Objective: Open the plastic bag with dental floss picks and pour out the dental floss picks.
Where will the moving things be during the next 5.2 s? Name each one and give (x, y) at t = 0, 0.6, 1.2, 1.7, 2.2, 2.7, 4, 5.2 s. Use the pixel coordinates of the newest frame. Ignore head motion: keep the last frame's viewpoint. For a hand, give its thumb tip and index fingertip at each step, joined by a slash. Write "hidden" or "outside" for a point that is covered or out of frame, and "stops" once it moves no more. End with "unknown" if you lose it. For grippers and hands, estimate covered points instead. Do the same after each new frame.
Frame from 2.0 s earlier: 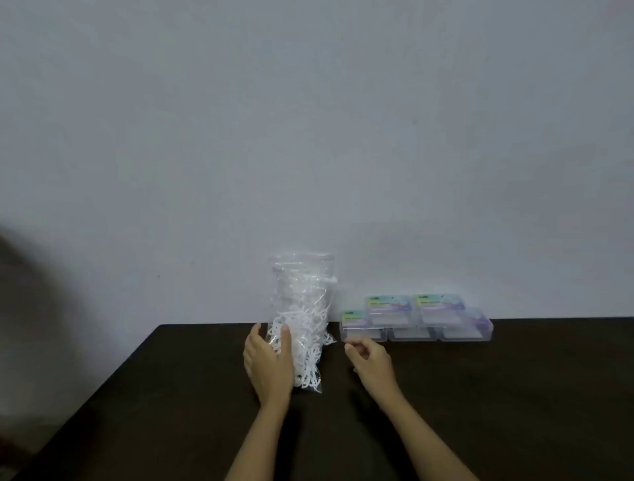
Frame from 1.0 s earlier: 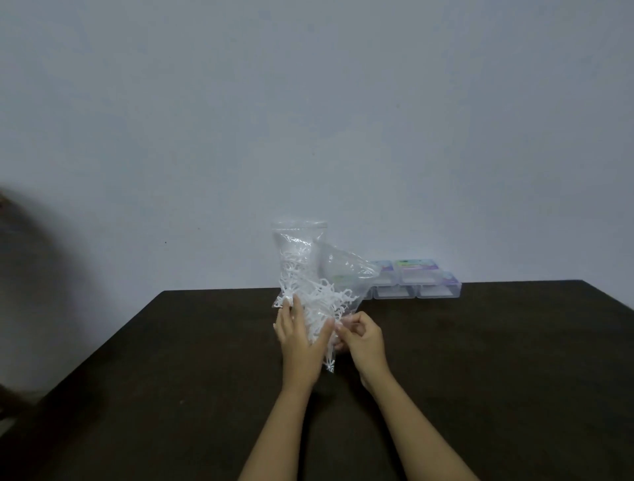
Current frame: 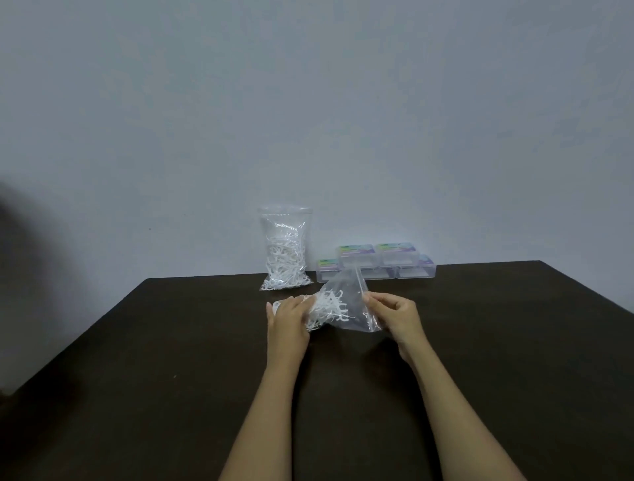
clear zip bag of floss picks: (330, 307) (313, 312) (306, 312) (305, 312) (301, 312) (301, 311) stops
bunch of white floss picks: (312, 310) (289, 315) (288, 312) (286, 312) (284, 311) (284, 310) (279, 309) (277, 307)
left hand: (296, 313)/(311, 287) (340, 300)/(341, 296) (344, 299)/(344, 311) (345, 306)/(347, 308) (339, 308)/(342, 311) (338, 309)/(340, 311) (330, 300)/(332, 307) (329, 295)/(323, 299)
right hand: (362, 296)/(360, 292) (352, 309)/(350, 310) (343, 316)/(346, 319) (341, 318)/(346, 317) (344, 316)/(344, 317) (347, 321)/(348, 319) (331, 338)/(345, 286) (328, 335)/(348, 281)

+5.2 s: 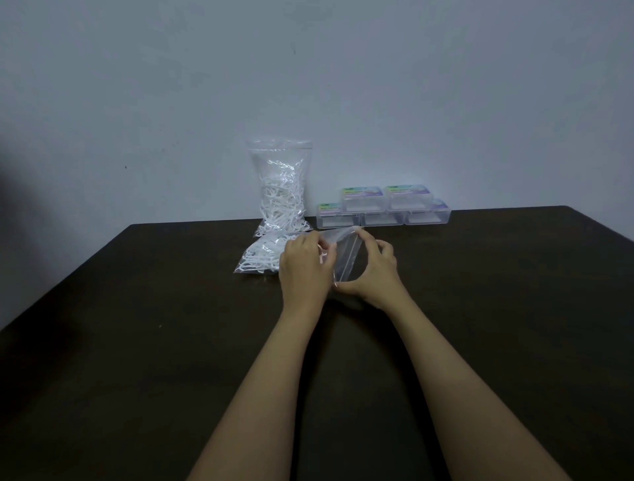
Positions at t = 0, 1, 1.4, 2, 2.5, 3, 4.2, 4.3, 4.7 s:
clear zip bag of floss picks: (300, 253) (306, 244) (304, 239) (312, 241) (295, 238) (296, 238) (286, 235) stops
bunch of white floss picks: (270, 253) (288, 242) (284, 230) (299, 234) (295, 239) (296, 246) (296, 250) (298, 251) (305, 254)
left hand: (330, 241)/(323, 244) (298, 242)/(288, 238) (299, 240)/(268, 219) (309, 240)/(281, 212) (289, 238)/(260, 222) (293, 238)/(269, 218) (284, 232)/(261, 214) stops
right hand: (328, 284)/(352, 225) (332, 268)/(367, 211) (336, 257)/(340, 245) (333, 253)/(335, 264) (349, 257)/(347, 268) (328, 269)/(340, 276) (327, 272)/(346, 272) (334, 268)/(347, 273) (343, 259)/(348, 251)

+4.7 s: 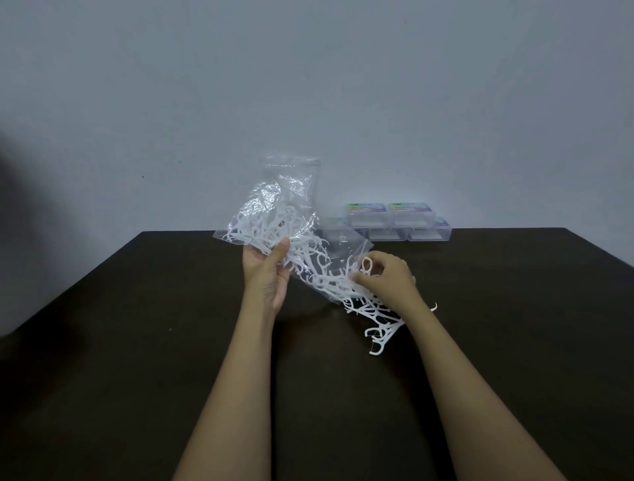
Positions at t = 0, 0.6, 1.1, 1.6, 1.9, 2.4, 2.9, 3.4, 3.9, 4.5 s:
clear zip bag of floss picks: (293, 242) (299, 240) (300, 237) (298, 237) (304, 236) (299, 235) (304, 232) (303, 230) (298, 228) (298, 221)
bunch of white floss picks: (312, 265) (324, 271) (326, 270) (330, 274) (334, 273) (346, 281) (353, 293) (362, 295) (371, 302) (379, 306)
left hand: (291, 240)/(268, 224) (294, 237)/(276, 222) (297, 236)/(280, 221) (292, 237)/(275, 224) (300, 235)/(282, 214) (289, 233)/(272, 217) (299, 232)/(282, 211) (296, 232)/(279, 212) (294, 229)/(275, 212) (297, 223)/(284, 206)
right hand: (348, 271)/(353, 264) (343, 281)/(351, 282) (323, 279)/(349, 286) (353, 270)/(357, 270) (322, 266)/(340, 273) (351, 268)/(354, 275) (322, 280)/(337, 282) (332, 274)/(344, 272) (355, 271)/(358, 277) (352, 260)/(351, 252)

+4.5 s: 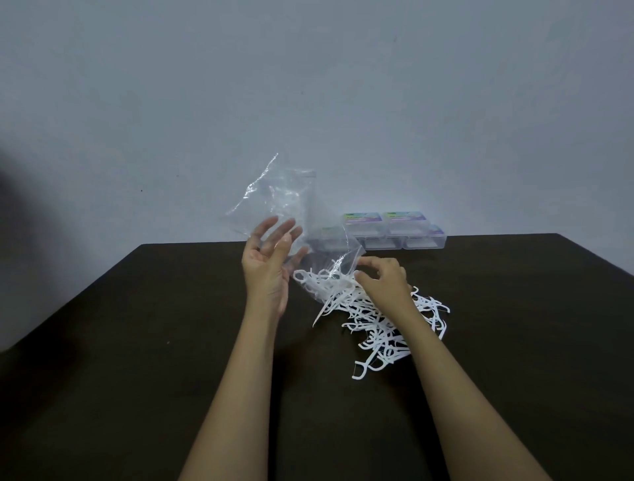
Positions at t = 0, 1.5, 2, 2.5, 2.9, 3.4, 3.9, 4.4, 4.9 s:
clear zip bag of floss picks: (292, 233) (335, 207) (321, 247) (291, 270) (181, 302) (162, 305) stops
clear zip bag of floss picks: (288, 210) (288, 210) (288, 210) (288, 210) (288, 210) (288, 210) (288, 210) (287, 197) (301, 207)
left hand: (292, 235)/(279, 218) (288, 171)/(291, 171) (257, 261)/(282, 224) (233, 309)/(243, 262) (162, 343)/(128, 299) (166, 313)/(116, 305) (272, 259)/(259, 243) (288, 247)/(266, 229) (303, 266)/(276, 241)
right hand: (347, 269)/(346, 262) (391, 246)/(398, 244) (370, 277)/(383, 232) (352, 288)/(356, 238) (249, 283)/(246, 281) (252, 267)/(257, 252) (296, 243)/(306, 231) (287, 240)/(291, 238) (287, 257)/(294, 257)

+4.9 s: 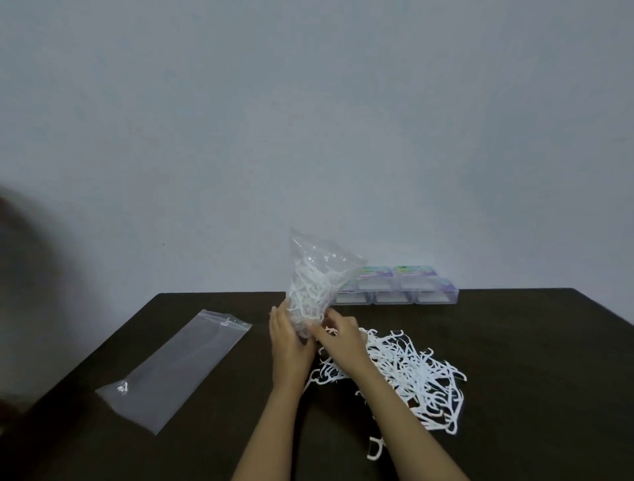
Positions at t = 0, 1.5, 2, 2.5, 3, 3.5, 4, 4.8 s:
clear zip bag of floss picks: (317, 281) (317, 344) (319, 342) (320, 344) (317, 343) (317, 342) (315, 341) (317, 336)
left hand: (316, 326)/(290, 300) (359, 332)/(342, 317) (350, 325)/(344, 315) (349, 325)/(351, 323) (338, 325)/(338, 330) (336, 326)/(339, 329) (333, 323)/(339, 327) (293, 309)/(282, 323)
right hand: (301, 321)/(307, 317) (353, 330)/(351, 336) (347, 321)/(351, 334) (347, 325)/(353, 336) (342, 337)/(352, 340) (348, 336)/(348, 333) (340, 332)/(339, 323) (326, 355)/(352, 306)

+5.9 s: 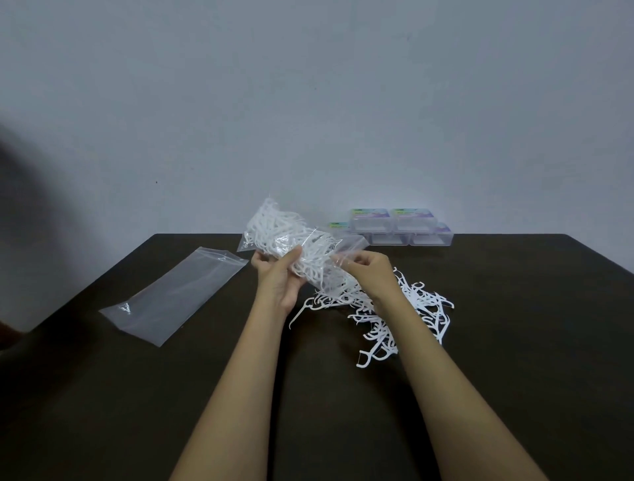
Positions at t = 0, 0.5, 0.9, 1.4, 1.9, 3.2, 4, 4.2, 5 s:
left hand: (305, 252)/(274, 247) (317, 253)/(282, 235) (309, 252)/(273, 235) (314, 251)/(280, 230) (305, 250)/(268, 232) (313, 247)/(273, 216) (313, 244)/(276, 216) (314, 245)/(279, 218) (304, 245)/(254, 220)
right hand: (331, 257)/(332, 262) (328, 263)/(335, 271) (339, 277)/(339, 274) (331, 266)/(341, 275) (348, 274)/(355, 273) (335, 262)/(351, 277) (338, 264)/(343, 260) (333, 259)/(337, 253) (339, 267)/(338, 263)

